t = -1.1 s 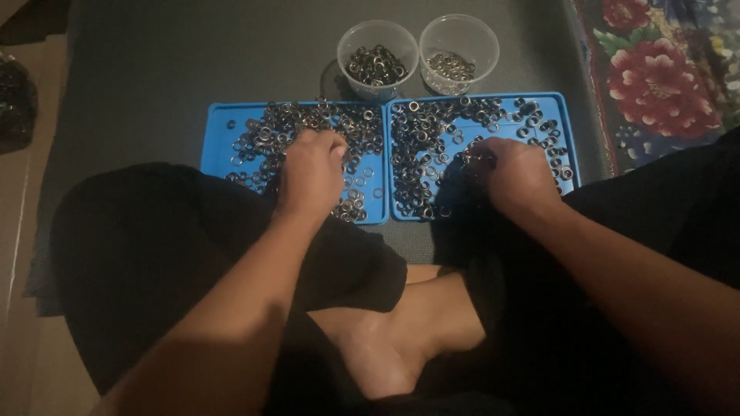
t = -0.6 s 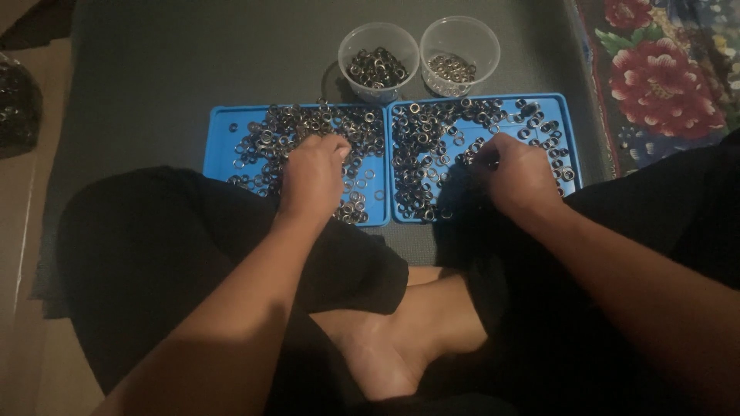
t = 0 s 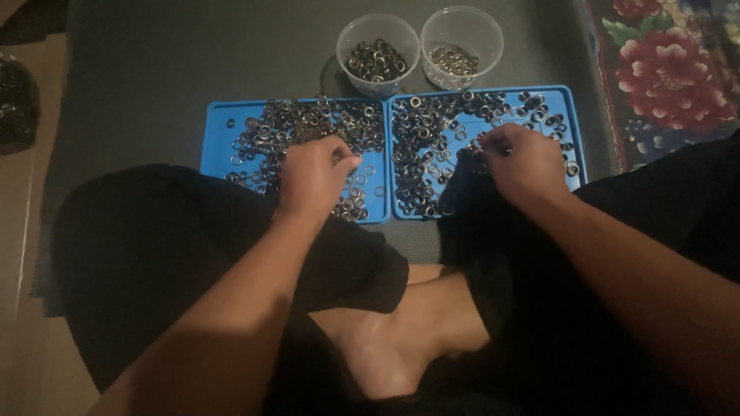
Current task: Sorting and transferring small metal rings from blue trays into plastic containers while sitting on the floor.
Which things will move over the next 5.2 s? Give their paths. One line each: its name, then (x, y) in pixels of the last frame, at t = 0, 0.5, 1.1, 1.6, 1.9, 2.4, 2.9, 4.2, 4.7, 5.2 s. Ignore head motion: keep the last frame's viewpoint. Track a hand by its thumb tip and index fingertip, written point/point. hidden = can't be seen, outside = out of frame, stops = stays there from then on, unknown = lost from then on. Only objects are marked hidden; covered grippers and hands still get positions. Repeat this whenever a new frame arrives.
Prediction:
bunch of small metal rings: (338, 157) (337, 156) (345, 172) (330, 151) (341, 159) (361, 170) (361, 165) (341, 156) (345, 166) (349, 158)
bunch of dark metal eyelets: (495, 149) (480, 159) (489, 157) (502, 144) (477, 151) (459, 158) (443, 167) (461, 154) (447, 161) (473, 151)
left hand: (354, 167)/(348, 161) (347, 159)/(345, 161) (347, 178)/(342, 178) (326, 153)/(331, 154) (352, 168)/(345, 166) (365, 180)/(363, 163) (366, 171)/(357, 167) (344, 162)/(348, 158) (352, 172)/(356, 168) (340, 160)/(349, 161)
right hand: (495, 152)/(487, 139) (471, 171)/(476, 162) (474, 166)/(473, 159) (505, 143)/(505, 140) (466, 159)/(467, 148) (458, 168)/(456, 157) (442, 179)/(439, 163) (448, 155)/(452, 158) (453, 176)/(444, 163) (460, 157)/(462, 150)

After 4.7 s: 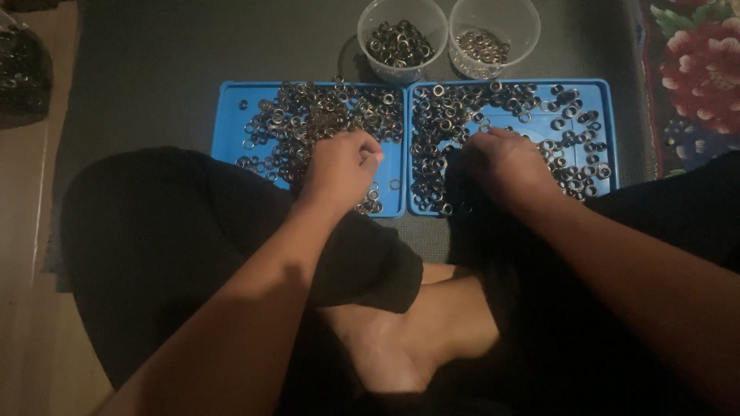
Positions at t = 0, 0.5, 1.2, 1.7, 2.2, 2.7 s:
bunch of dark metal eyelets: (472, 154) (500, 144) (496, 141) (479, 160) stops
left hand: (373, 161)/(377, 157) (362, 148)/(370, 149) (373, 167)/(369, 163) (369, 169)/(364, 165) (369, 166)/(362, 159) (373, 161)/(369, 158)
right hand: (477, 169)/(468, 155) (486, 150)/(489, 142) (489, 155)/(489, 146) (475, 170)/(477, 163) (472, 173)/(472, 164) (472, 177)/(472, 166)

